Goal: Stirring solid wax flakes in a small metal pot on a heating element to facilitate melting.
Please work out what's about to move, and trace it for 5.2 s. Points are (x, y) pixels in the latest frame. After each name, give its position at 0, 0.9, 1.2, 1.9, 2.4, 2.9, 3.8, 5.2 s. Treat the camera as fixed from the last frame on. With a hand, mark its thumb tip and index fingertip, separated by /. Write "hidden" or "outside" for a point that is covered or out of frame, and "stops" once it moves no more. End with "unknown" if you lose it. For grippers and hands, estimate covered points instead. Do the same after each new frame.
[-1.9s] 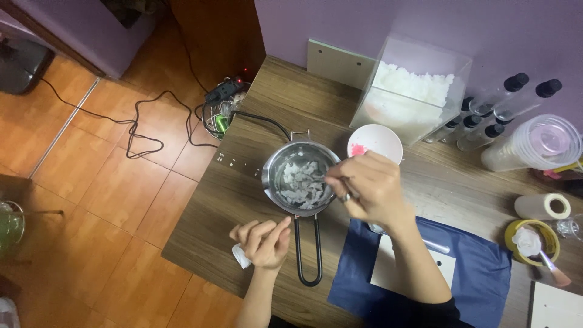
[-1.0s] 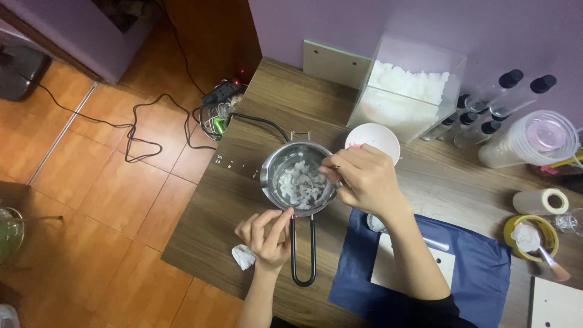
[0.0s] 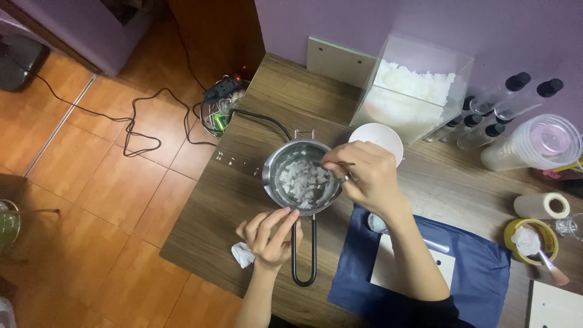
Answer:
thin metal stirring spoon: (332, 168) (303, 197) (320, 170) (330, 167) (336, 169) (324, 168) (314, 188) (325, 179)
left hand: (297, 222)/(296, 212) (298, 221)/(296, 213) (298, 221)/(296, 214) (280, 221)/(283, 215) (270, 222)/(271, 220) (279, 211)/(282, 211) (283, 214)/(288, 211) (285, 213)/(291, 211)
right hand: (330, 161)/(326, 165) (300, 194)/(303, 197) (316, 166)/(316, 168) (328, 160)/(329, 163) (334, 159)/(337, 164) (325, 162)/(328, 167) (317, 191)/(324, 194) (320, 177)/(320, 181)

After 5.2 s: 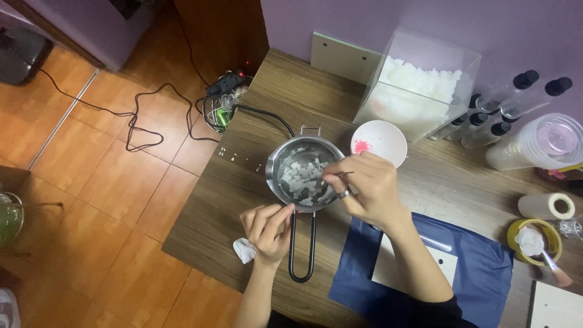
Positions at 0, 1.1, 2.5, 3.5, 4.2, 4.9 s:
thin metal stirring spoon: (329, 176) (316, 179) (334, 172) (321, 171) (323, 173) (328, 168)
left hand: (287, 210)/(294, 207) (288, 209)/(294, 208) (289, 210)/(294, 208) (289, 209)/(294, 207) (297, 217)/(297, 208) (302, 217)/(300, 212)
right hand: (323, 174)/(323, 177) (314, 175)/(313, 178) (327, 161)/(325, 163) (316, 162)/(318, 166) (318, 166)/(322, 169) (329, 157)/(329, 165)

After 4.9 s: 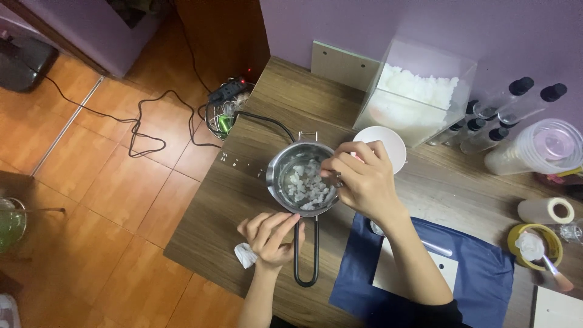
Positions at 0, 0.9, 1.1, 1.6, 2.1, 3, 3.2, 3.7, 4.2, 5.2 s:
thin metal stirring spoon: (326, 174) (309, 181) (325, 172) (318, 183) (317, 184) (315, 176) (321, 178) (319, 178) (331, 182) (341, 171)
right hand: (326, 163)/(327, 171) (310, 179)/(309, 180) (326, 168)/(328, 170) (317, 181)/(318, 185) (321, 182)/(314, 186) (311, 176)/(310, 176) (318, 174)/(313, 174) (314, 172)/(315, 173) (330, 185)/(330, 188) (343, 171)/(339, 173)

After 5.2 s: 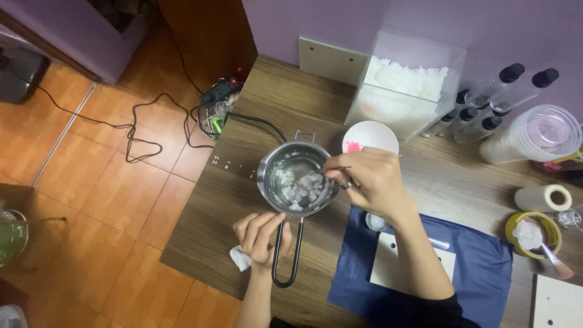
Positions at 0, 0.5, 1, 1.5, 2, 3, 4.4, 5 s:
thin metal stirring spoon: (328, 170) (325, 174) (304, 179) (313, 174) (316, 170) (302, 181) (311, 182) (328, 176)
right hand: (329, 170)/(327, 172) (325, 169)/(326, 172) (304, 181)/(303, 180) (313, 177)/(311, 177) (318, 170)/(313, 169) (302, 182)/(300, 182) (312, 180)/(318, 184) (330, 169)/(336, 175)

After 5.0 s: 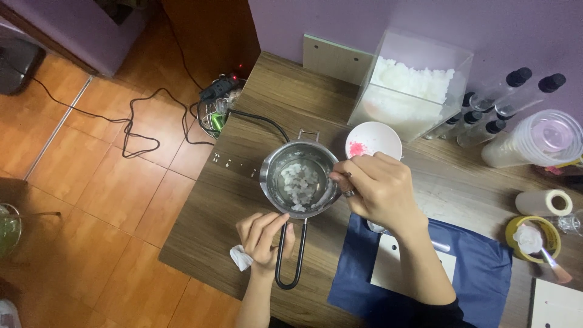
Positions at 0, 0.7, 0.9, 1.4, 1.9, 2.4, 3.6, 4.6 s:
thin metal stirring spoon: (334, 177) (307, 189) (310, 181) (317, 186) (309, 177) (327, 169) (319, 183) (306, 188)
right hand: (337, 169)/(342, 175) (305, 191)/(308, 192) (312, 180)/(311, 179) (322, 188)/(325, 196) (310, 176)/(311, 175) (329, 165)/(332, 170) (319, 181)/(322, 186) (305, 190)/(306, 193)

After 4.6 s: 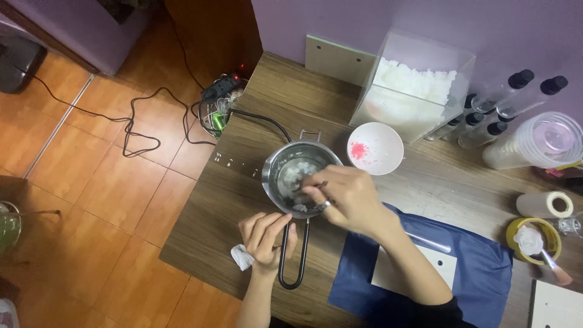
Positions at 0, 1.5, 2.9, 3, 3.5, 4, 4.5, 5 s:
thin metal stirring spoon: (308, 188) (338, 174) (345, 159) (349, 160) (354, 164) (351, 161) (354, 171) (349, 168)
left hand: (291, 223)/(290, 217) (291, 219)/(278, 224) (316, 241)/(321, 249) stops
right hand: (307, 189)/(308, 192) (336, 171)/(342, 176) (353, 157)/(350, 160) (355, 157)/(353, 159) (357, 160)/(357, 166) (357, 157)/(354, 164) (356, 168)/(359, 178) (353, 166)/(351, 170)

